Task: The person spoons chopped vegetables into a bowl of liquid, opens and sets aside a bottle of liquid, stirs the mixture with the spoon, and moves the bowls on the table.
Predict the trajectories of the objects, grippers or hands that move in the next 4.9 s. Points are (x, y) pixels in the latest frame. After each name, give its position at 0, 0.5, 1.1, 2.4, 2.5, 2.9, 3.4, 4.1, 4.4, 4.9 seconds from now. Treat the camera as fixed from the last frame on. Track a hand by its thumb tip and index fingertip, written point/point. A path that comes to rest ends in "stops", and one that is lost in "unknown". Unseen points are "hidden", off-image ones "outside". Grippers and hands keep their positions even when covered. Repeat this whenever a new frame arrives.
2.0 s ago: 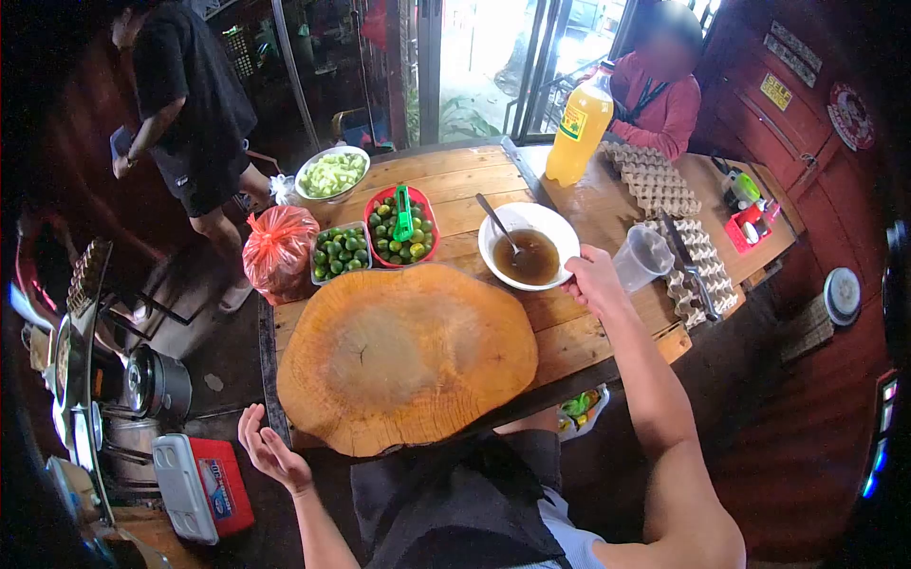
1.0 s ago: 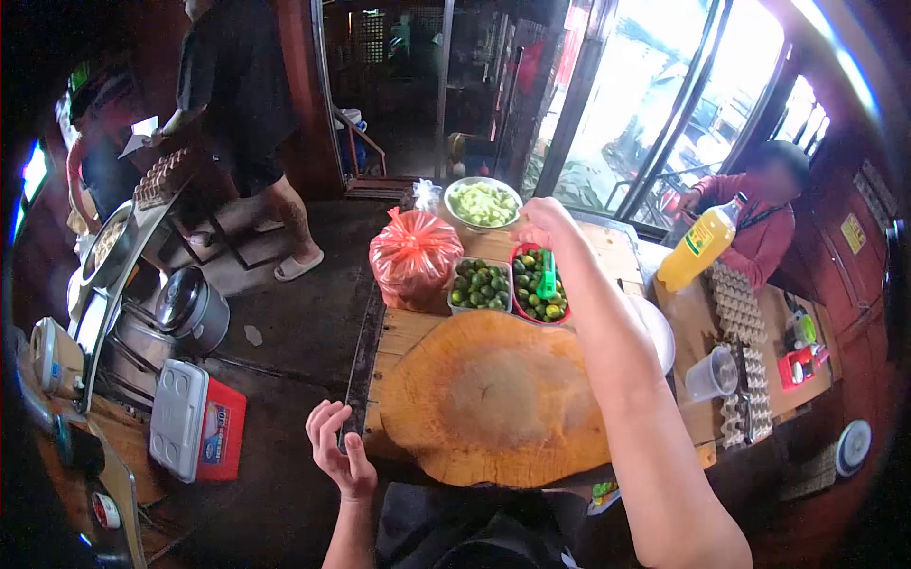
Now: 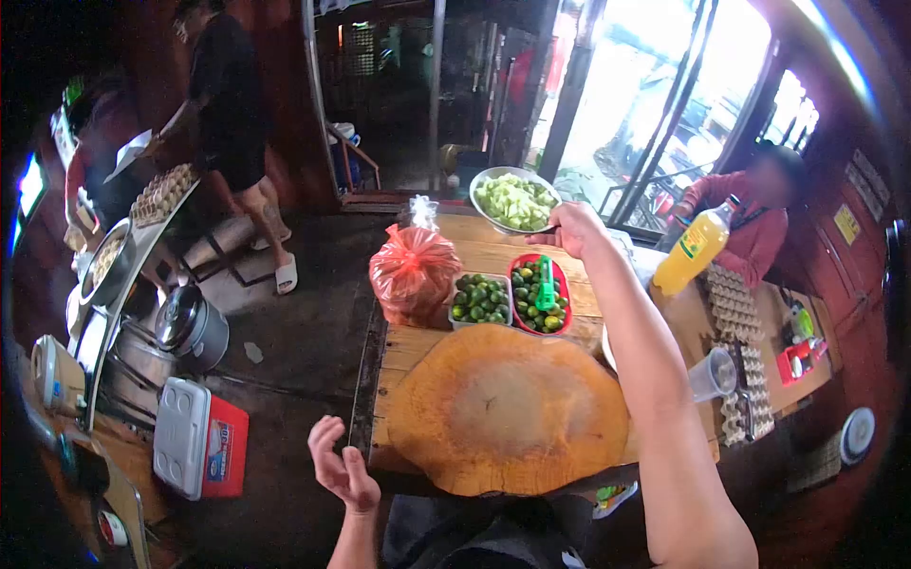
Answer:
metal spoon: (621, 323) (621, 323) (619, 334) (649, 366) (651, 370) (644, 354) (632, 370) (635, 356) (648, 352) (619, 379)
pale grey bowl: (515, 201) (595, 278) (578, 313) (544, 353) (548, 351) (562, 348) (567, 346) (565, 344) stops
chopped green vegetables: (514, 202) (594, 283) (578, 315) (543, 356) (545, 355) (560, 352) (564, 350) (562, 349) stops
left hand: (350, 448)/(339, 426) (547, 242)/(583, 250) (533, 290)/(567, 282) (481, 334)/(524, 315) (484, 332)/(524, 313) (499, 324)/(538, 311) (505, 318)/(544, 307) (502, 315)/(543, 307) (500, 314)/(540, 305) (508, 307)/(546, 299)
right hand: (548, 219)/(540, 211) (629, 295)/(618, 283) (613, 301)/(609, 292) (679, 385)/(671, 377) (681, 389)/(675, 380) (667, 383)/(665, 373) (660, 392)/(656, 381) (656, 384)/(650, 368) (668, 377)/(665, 368) (648, 401)/(646, 396)

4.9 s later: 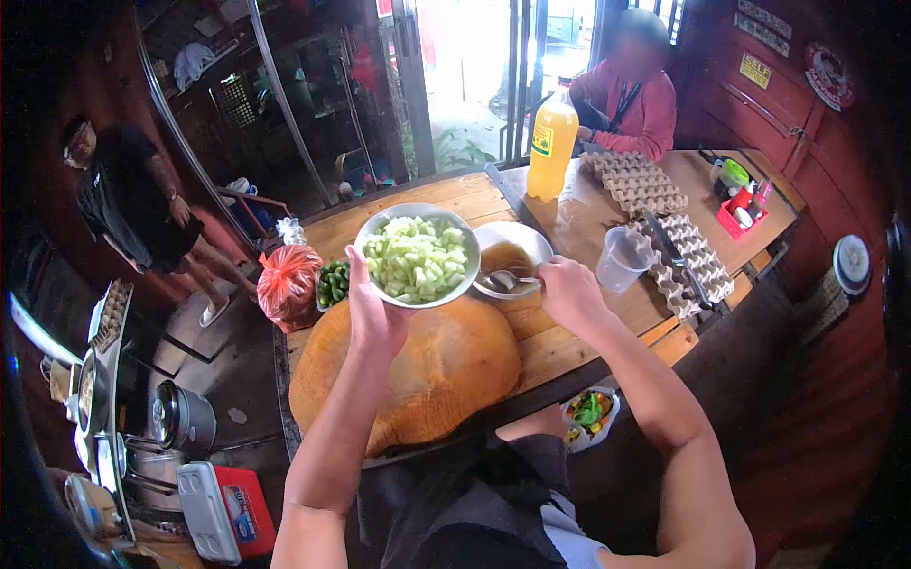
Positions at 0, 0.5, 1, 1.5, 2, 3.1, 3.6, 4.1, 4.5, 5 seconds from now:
metal spoon: (518, 280) (527, 253) (521, 255) (520, 257) (506, 248) (497, 254) (484, 258) (464, 274) (478, 258) (474, 218)
pale grey bowl: (416, 255) (418, 250) (415, 249) (415, 246) (417, 244) (422, 239) stops
chopped green vegetables: (414, 259) (417, 255) (413, 251) (413, 250) (417, 247) (422, 244) (425, 242) stops
left hand: (345, 247)/(390, 232) (351, 237)/(394, 225) (354, 227)/(398, 218) (355, 225)/(401, 219) (360, 223)/(404, 218) (372, 217)/(392, 214) (373, 216)/(395, 215) (375, 215)/(391, 211) stops
right hand: (549, 287)/(547, 283) (564, 274)/(561, 265) (555, 274)/(553, 265) (554, 277)/(550, 265) (538, 264)/(535, 254) (534, 264)/(526, 258) (515, 267)/(507, 261) (507, 274)/(497, 266) (509, 264)/(502, 259) (505, 233)/(499, 225)

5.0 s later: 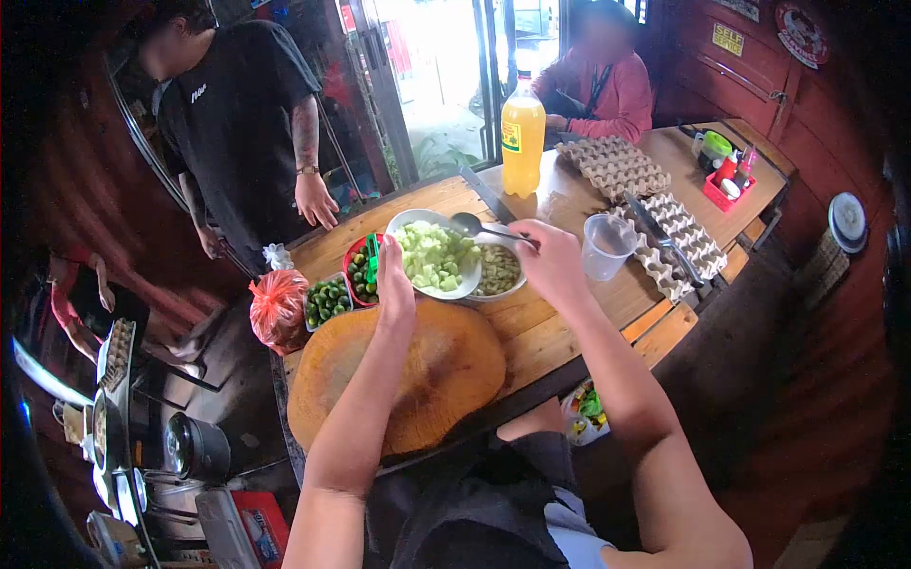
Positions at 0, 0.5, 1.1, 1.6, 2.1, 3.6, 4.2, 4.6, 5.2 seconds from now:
metal spoon: (488, 230) (475, 237) (479, 254) (484, 258) (486, 265) (472, 269) (488, 239) (477, 254) (450, 264)
chopped green vegetables: (434, 256) (438, 258) (437, 255) (435, 256) (439, 253) (449, 255) (439, 253) (467, 251) (482, 248)
left hand: (381, 236)/(398, 230) (387, 232)/(401, 231) (386, 232)/(402, 226) (385, 230)/(405, 227) (389, 230)/(404, 226) (389, 226)/(406, 223) (392, 224)/(403, 223) stops
right hand: (522, 241)/(515, 235) (505, 245)/(495, 240) (511, 261)/(499, 255) (521, 264)/(513, 258) (519, 264)/(509, 263) (510, 269)/(499, 264) (523, 251)/(514, 241) (507, 266)/(498, 257) (488, 274)/(476, 267)

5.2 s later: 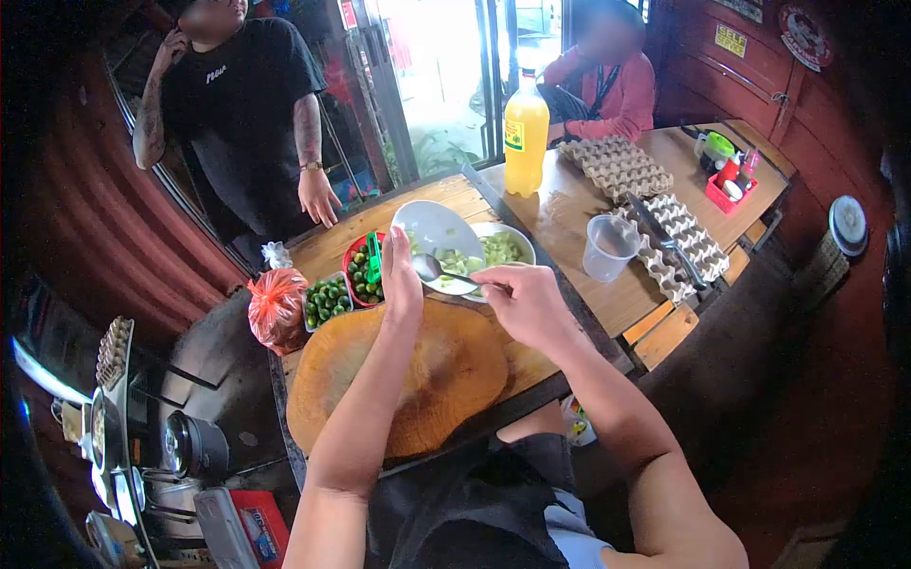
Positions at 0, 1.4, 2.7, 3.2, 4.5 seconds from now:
metal spoon: (450, 275) (481, 268) (510, 258) (511, 261) (531, 282)
pale grey bowl: (437, 248) (437, 246) (449, 233) (443, 230) (409, 190)
left hand: (388, 226)/(398, 223) (394, 222)/(406, 218) (438, 214)/(412, 197) (431, 210)/(405, 192) (363, 189)/(382, 190)
right hand: (490, 286)/(477, 278) (520, 274)/(506, 270) (538, 273)/(531, 266) (544, 277)/(536, 266) (557, 306)/(558, 301)

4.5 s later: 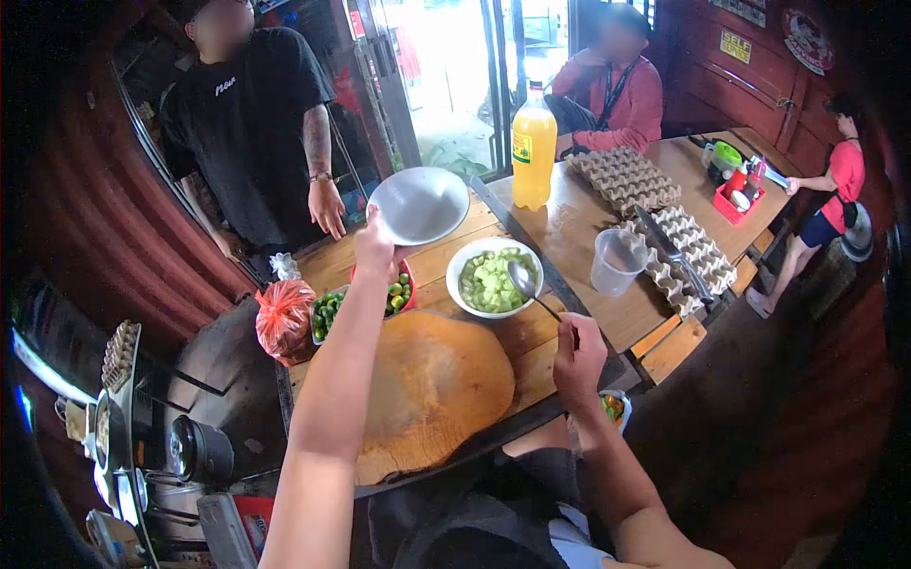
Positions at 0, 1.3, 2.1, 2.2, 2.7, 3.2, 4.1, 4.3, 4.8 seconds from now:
metal spoon: (539, 300) (550, 290) (525, 243) (526, 252) (532, 267) (518, 272) (513, 286) (519, 266) (525, 269)
pale grey bowl: (419, 206) (437, 201) (430, 207) stops
left hand: (372, 205)/(391, 205) (417, 182)/(410, 195) (279, 463)/(272, 454) (284, 464)/(277, 456) (286, 471)/(280, 460) (289, 469)/(282, 460) (295, 465)/(284, 458) (297, 466)/(286, 459) unknown
right hand: (565, 324)/(566, 319) (569, 308)/(570, 303) (539, 252)/(539, 249) (538, 261)/(537, 254) (542, 268)/(538, 266) (535, 281)/(531, 281) (525, 287)/(522, 287) (534, 274)/(533, 272) (533, 274)/(530, 272)

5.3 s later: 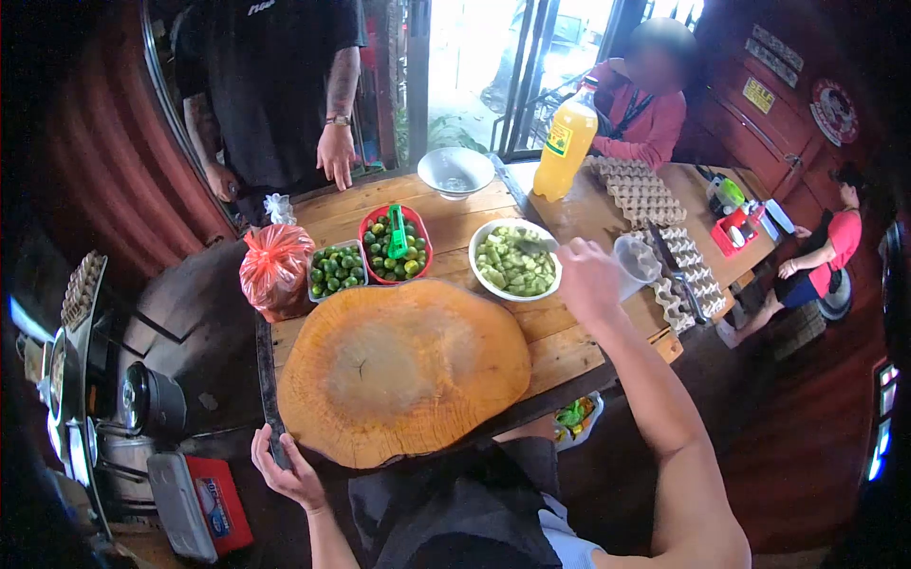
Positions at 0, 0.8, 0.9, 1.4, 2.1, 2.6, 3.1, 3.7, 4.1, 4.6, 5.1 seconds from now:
metal spoon: (544, 245) (561, 282) (561, 282) (561, 282) (561, 282) hidden hidden hidden hidden hidden hidden
large plastic bottle of yellow liquid: (568, 144) (569, 143) (571, 138) (574, 146) (720, 225) (637, 340) (620, 332) (618, 339) (612, 333) (615, 322) (609, 325)
black bottle cap: (591, 81) (593, 82) (592, 81) (599, 83) (802, 114) (750, 260) (716, 254) (727, 250) (735, 247) (741, 244) hidden
left hand: (282, 439)/(267, 429) (255, 470)/(240, 445) (261, 464)/(246, 441) (264, 465)/(247, 445) (405, 422)/(387, 379) (740, 284)/(736, 226) (710, 274)/(711, 238) (722, 271)/(734, 233) (708, 270)/(700, 225) (706, 248)/(693, 223) (554, 327)/(563, 316)
right hand: (566, 266)/(562, 263) (543, 146)/(588, 122) (545, 142)/(587, 123) (559, 149)/(592, 136) (705, 242)/(736, 202) (609, 371)/(662, 309) (590, 369)/(635, 306) (593, 370)/(640, 307) (588, 371)/(632, 310) (593, 377)/(649, 301) (573, 395)/(627, 323)

